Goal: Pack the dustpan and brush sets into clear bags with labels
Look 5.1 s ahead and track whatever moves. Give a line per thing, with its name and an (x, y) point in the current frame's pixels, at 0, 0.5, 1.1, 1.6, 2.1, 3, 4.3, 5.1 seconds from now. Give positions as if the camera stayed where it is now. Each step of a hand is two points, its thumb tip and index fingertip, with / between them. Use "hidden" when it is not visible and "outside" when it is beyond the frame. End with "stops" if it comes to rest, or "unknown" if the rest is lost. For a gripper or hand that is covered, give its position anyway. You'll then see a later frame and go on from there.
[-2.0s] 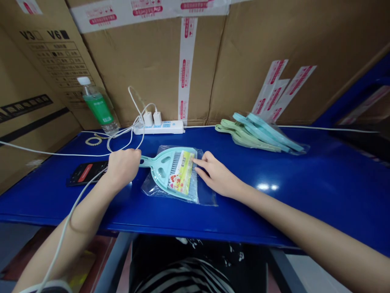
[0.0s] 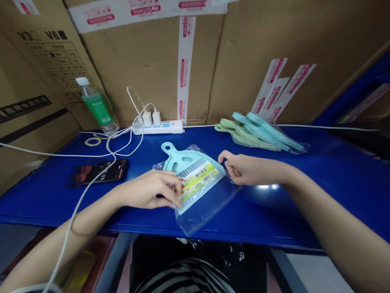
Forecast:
light blue dustpan and brush set in labeled clear bag: (192, 175) (194, 169) (193, 168) stops
left hand: (177, 206)/(183, 212) (170, 179)/(173, 181) (171, 185)/(172, 190) (171, 200)/(169, 194) (166, 195)/(167, 196) (174, 185)/(171, 191) (176, 180)/(171, 187) (180, 186)/(174, 193)
right hand: (231, 177)/(219, 169) (218, 178)/(221, 168) (216, 183)/(220, 186) (218, 186)/(220, 189) (223, 199)/(223, 194) (213, 194)/(220, 197) (204, 186)/(206, 192) (200, 185)/(206, 193)

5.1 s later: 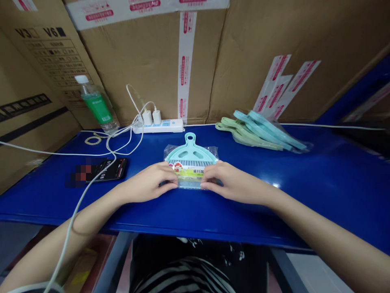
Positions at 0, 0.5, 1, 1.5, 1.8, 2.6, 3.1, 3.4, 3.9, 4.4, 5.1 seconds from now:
left hand: (179, 185)/(174, 193) (174, 175)/(173, 179) (174, 175)/(174, 181) (169, 168)/(175, 168) (175, 173)/(192, 173) (155, 166)/(172, 174) (157, 169)/(163, 176) (171, 175)/(167, 174) (171, 181)/(185, 175) (161, 176)/(173, 178) (171, 176)/(165, 176)
right hand: (200, 185)/(206, 193) (201, 180)/(200, 178) (203, 178)/(197, 173) (212, 171)/(200, 169) (215, 171)/(193, 171) (230, 173)/(212, 183) (217, 172)/(220, 182) (202, 181)/(189, 179) (202, 181)/(189, 180) (216, 175)/(201, 181) (218, 169)/(217, 180)

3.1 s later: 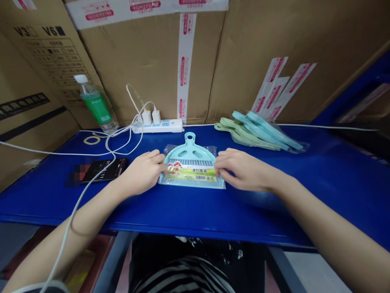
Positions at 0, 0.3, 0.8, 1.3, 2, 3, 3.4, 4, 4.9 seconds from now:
left hand: (157, 169)/(163, 176) (171, 175)/(167, 174) (171, 180)/(184, 175) (161, 175)/(173, 177) (171, 175)/(165, 176) (169, 175)/(181, 175) (167, 175)/(179, 175) (161, 172)/(171, 176) (156, 171)/(162, 174)
right hand: (217, 171)/(219, 181) (201, 181)/(189, 178) (201, 180)/(189, 180) (215, 174)/(201, 180) (217, 169)/(216, 179) (207, 175)/(196, 179) (212, 173)/(199, 180) (225, 172)/(211, 182) (224, 170)/(221, 181)

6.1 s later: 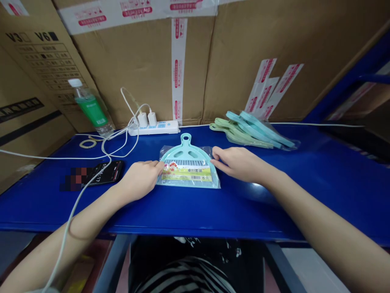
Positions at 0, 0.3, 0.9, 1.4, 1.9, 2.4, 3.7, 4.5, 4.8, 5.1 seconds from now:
light blue dustpan and brush set in labeled clear bag: (187, 166) (187, 166) (188, 166) (188, 166) (188, 166) (187, 166) (187, 165) (164, 153) (162, 152) (160, 153)
stack of bagged green and blue dustpan sets: (253, 131) (253, 131) (253, 131) (253, 131) (253, 131) (253, 131) (257, 132) (236, 140) (219, 148) (217, 148)
left hand: (152, 172)/(157, 176) (152, 172)/(157, 177) (153, 172)/(157, 177) (154, 173)/(157, 177) (153, 173)/(157, 177) (145, 168)/(148, 168) (175, 183)/(179, 177) (161, 169)/(161, 165) (161, 168)/(160, 164) (167, 173)/(166, 170)
right hand: (211, 161)/(217, 164) (211, 161)/(221, 167) (211, 163)/(221, 169) (212, 162)/(222, 170) (216, 160)/(227, 167) (217, 163)/(224, 170) (237, 138)/(238, 133) (222, 151)/(222, 147) (208, 163)/(206, 157) (201, 164)/(202, 150)

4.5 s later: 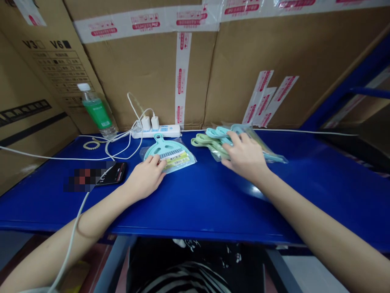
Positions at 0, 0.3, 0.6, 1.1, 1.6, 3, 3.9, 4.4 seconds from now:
stack of bagged green and blue dustpan sets: (236, 145) (220, 152) stops
left hand: (164, 172)/(164, 167) (164, 170)/(162, 166) (169, 175)/(169, 173) (178, 190)/(170, 194) stops
right hand: (223, 156)/(223, 152) (210, 166)/(207, 161) (203, 168)/(204, 154) (187, 197)/(196, 198) (189, 196)/(197, 197) stops

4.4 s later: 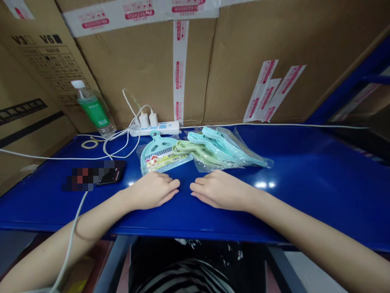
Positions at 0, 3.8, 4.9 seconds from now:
stack of bagged green and blue dustpan sets: (220, 149) (220, 149) (228, 146)
left hand: (177, 190)/(168, 194) (177, 191)/(169, 194) (163, 170)/(167, 166)
right hand: (191, 193)/(197, 194) (204, 161)/(196, 155) (203, 160)/(195, 157)

